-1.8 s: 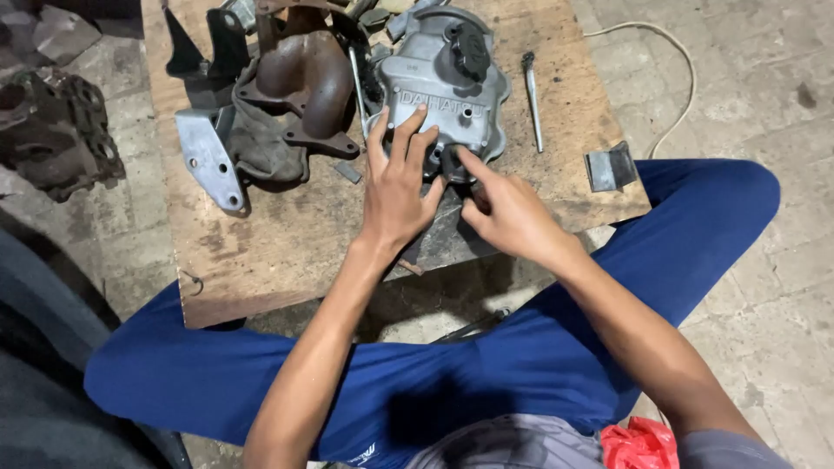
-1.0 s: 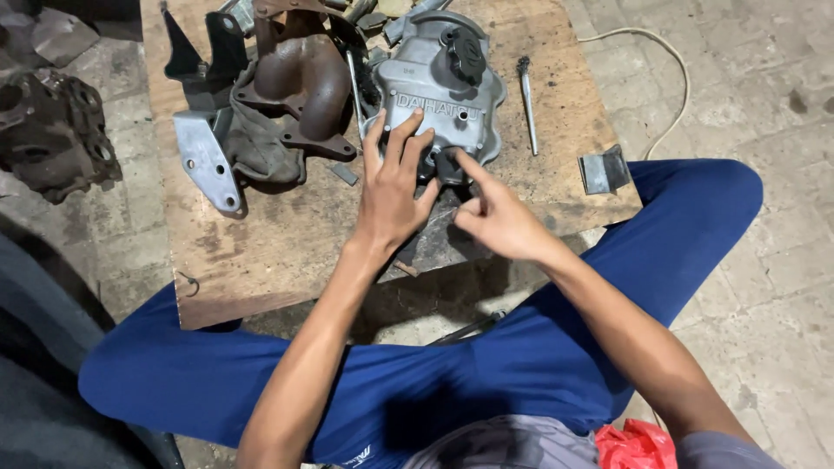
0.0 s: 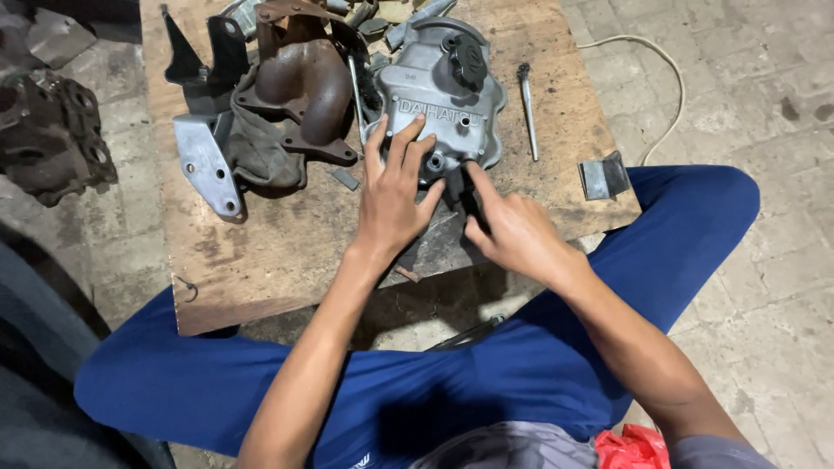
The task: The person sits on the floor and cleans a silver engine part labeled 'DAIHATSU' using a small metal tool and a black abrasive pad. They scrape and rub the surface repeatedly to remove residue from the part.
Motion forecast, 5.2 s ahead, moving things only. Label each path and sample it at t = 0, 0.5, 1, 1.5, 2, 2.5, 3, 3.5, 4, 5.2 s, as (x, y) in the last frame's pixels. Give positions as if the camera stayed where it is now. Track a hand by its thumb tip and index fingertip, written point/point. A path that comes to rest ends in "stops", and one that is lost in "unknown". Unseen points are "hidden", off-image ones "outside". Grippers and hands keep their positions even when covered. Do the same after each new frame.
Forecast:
black abrasive pad: (453, 181) (450, 174) (445, 169) (447, 169) (447, 168) (445, 165) (446, 167) (447, 167) (474, 188) (471, 155)
right hand: (472, 223)/(474, 165) (471, 226)/(468, 166) (458, 223)/(455, 154) (464, 213)/(461, 156) (457, 223)/(459, 158) (461, 209)/(457, 157) (464, 215)/(461, 157) (454, 220)/(462, 161) (481, 204)/(474, 181) (457, 166)/(474, 145)

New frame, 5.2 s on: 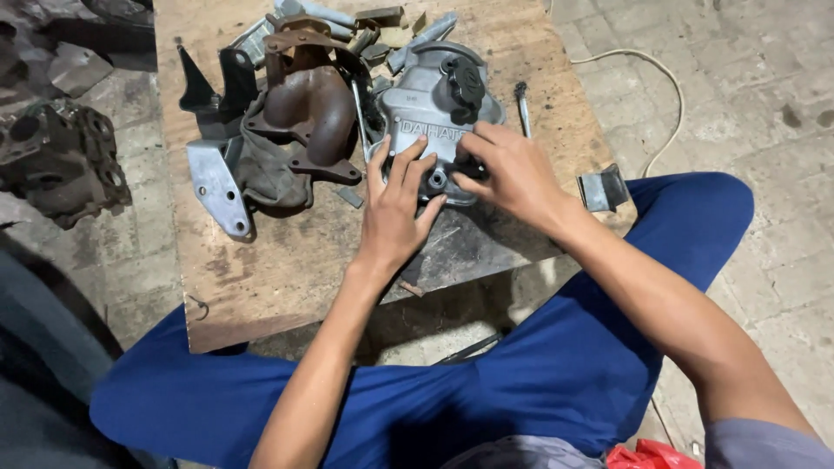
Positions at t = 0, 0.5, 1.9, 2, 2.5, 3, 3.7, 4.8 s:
left hand: (444, 198)/(435, 158) (444, 202)/(436, 160) (447, 200)/(436, 157) (446, 199)/(435, 156) (453, 184)/(442, 157) (453, 180)/(453, 130) (449, 179)/(437, 168) (448, 176)/(434, 166)
right hand: (455, 180)/(470, 159) (454, 158)/(463, 151) (474, 167)/(460, 145) (473, 173)/(466, 140) (463, 175)/(458, 151) (478, 156)/(470, 136) stops

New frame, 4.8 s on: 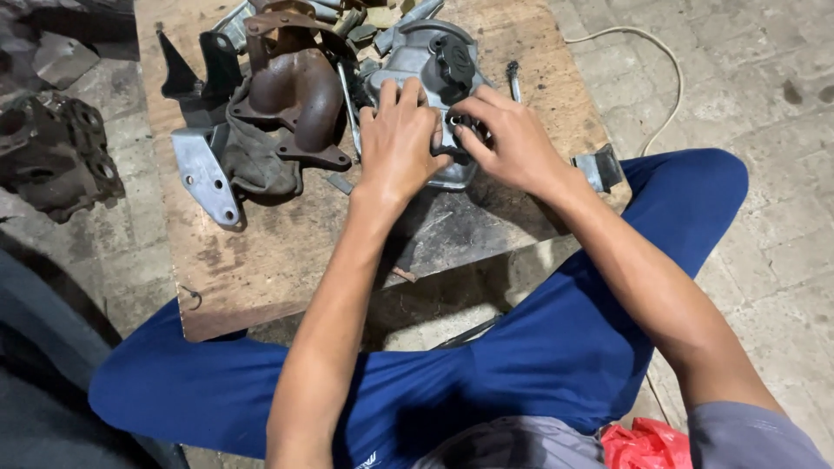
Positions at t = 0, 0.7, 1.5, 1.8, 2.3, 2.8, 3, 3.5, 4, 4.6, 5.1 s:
black abrasive pad: (452, 154) (439, 146) (446, 152) (452, 147) (442, 148) (399, 188) (372, 195) hidden hidden hidden hidden
small metal brush: (515, 89) (515, 89) (515, 89) (515, 89) (515, 89) (532, 96) (539, 72) (477, 134) (451, 142) (448, 161) (454, 155)
left hand: (438, 159)/(422, 148) (443, 158)/(423, 155) (445, 170)/(434, 128) (449, 163)/(437, 138) (437, 158)/(428, 151) (394, 201)/(393, 175) (368, 208)/(350, 189) (410, 206)/(396, 161) stops
right hand: (465, 131)/(457, 112) (458, 151)/(455, 138) (459, 153)/(458, 141) (463, 162)/(462, 134) (502, 108)/(495, 97) (529, 133)/(537, 98) (549, 99)/(526, 82) (481, 143)/(469, 140) (466, 147)/(475, 152) (464, 170)/(465, 161) (471, 164)/(480, 157)

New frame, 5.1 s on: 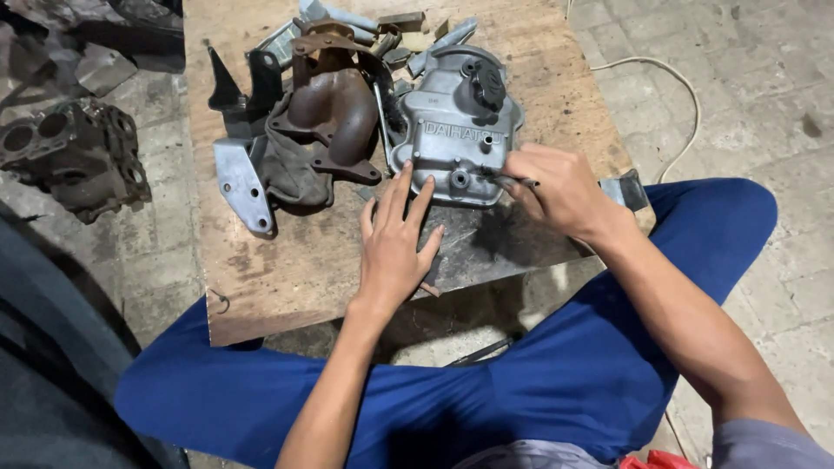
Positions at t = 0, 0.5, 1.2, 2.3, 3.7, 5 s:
small metal brush: (508, 179) (503, 188) (537, 165) (520, 184) (516, 181) (519, 172)
left hand: (440, 228)/(433, 181) (440, 229)/(433, 181) (443, 229)/(435, 179) (415, 213)/(409, 180) (431, 227)/(432, 188) (437, 229)/(436, 184)
right hand: (503, 186)/(510, 180) (501, 192)/(513, 193) (537, 144)/(520, 146) (507, 167)/(515, 183) (493, 164)/(506, 182) (490, 153)/(502, 173)

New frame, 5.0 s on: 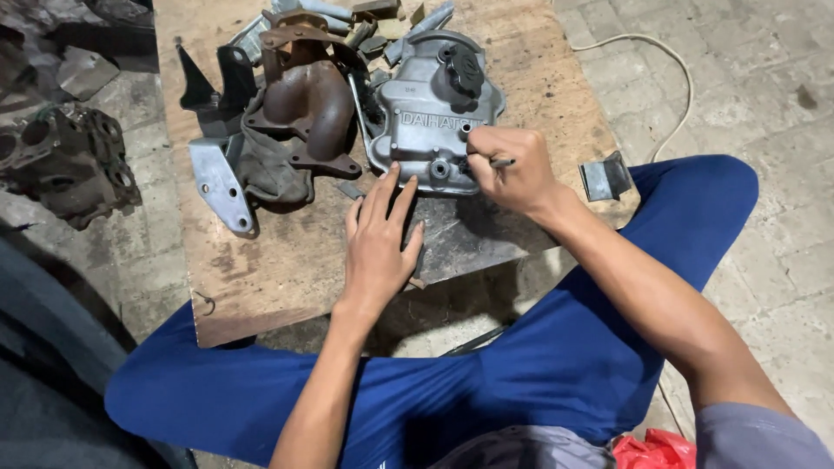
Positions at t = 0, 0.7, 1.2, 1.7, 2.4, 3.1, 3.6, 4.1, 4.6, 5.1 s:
small metal brush: (487, 165) (492, 162) (531, 126) (508, 148) (479, 166) (490, 161) (484, 163) (493, 152) stops
right hand: (468, 145)/(482, 165) (471, 137)/(492, 161) (530, 97)/(515, 105) (480, 135)/(498, 160) (459, 143)/(487, 169) (465, 131)/(494, 164) (461, 136)/(488, 162) (462, 128)/(499, 158) stops

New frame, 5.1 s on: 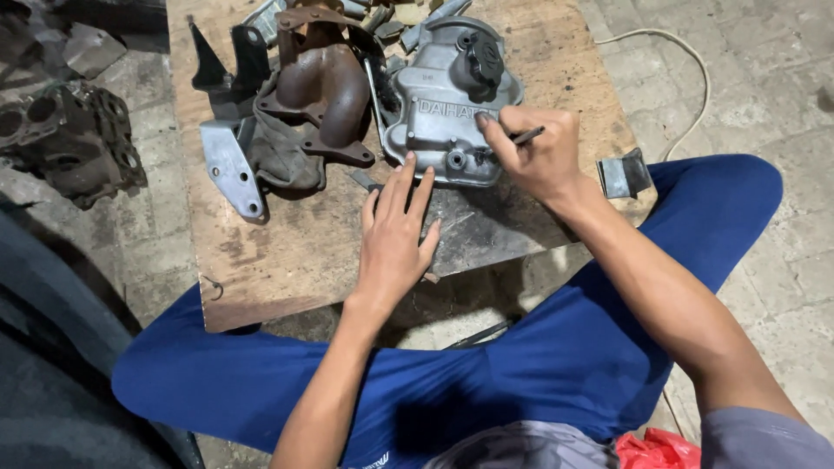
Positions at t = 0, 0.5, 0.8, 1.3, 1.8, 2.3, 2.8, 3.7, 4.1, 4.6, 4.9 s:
small metal brush: (509, 142) (521, 138) (523, 137) (548, 125) (538, 127) (496, 143) (526, 123) (486, 138) (475, 140) (510, 117) (573, 74)
left hand: (435, 222)/(432, 170) (437, 223)/(432, 172) (436, 224)/(432, 173) (436, 229)/(428, 172) (438, 229)/(430, 172) (437, 225)/(433, 174) (437, 224)/(433, 173) (438, 225)/(432, 174) (436, 226)/(432, 174) (436, 214)/(432, 169) (394, 150)/(385, 116)
right hand: (483, 115)/(518, 149) (493, 109)/(526, 145) (499, 104)/(529, 146) (530, 96)/(531, 129) (515, 140)/(516, 120) (491, 146)/(489, 140) (507, 127)/(502, 123) (478, 140)/(485, 140) (474, 149)/(477, 142) (495, 128)/(496, 133) (561, 79)/(574, 99)

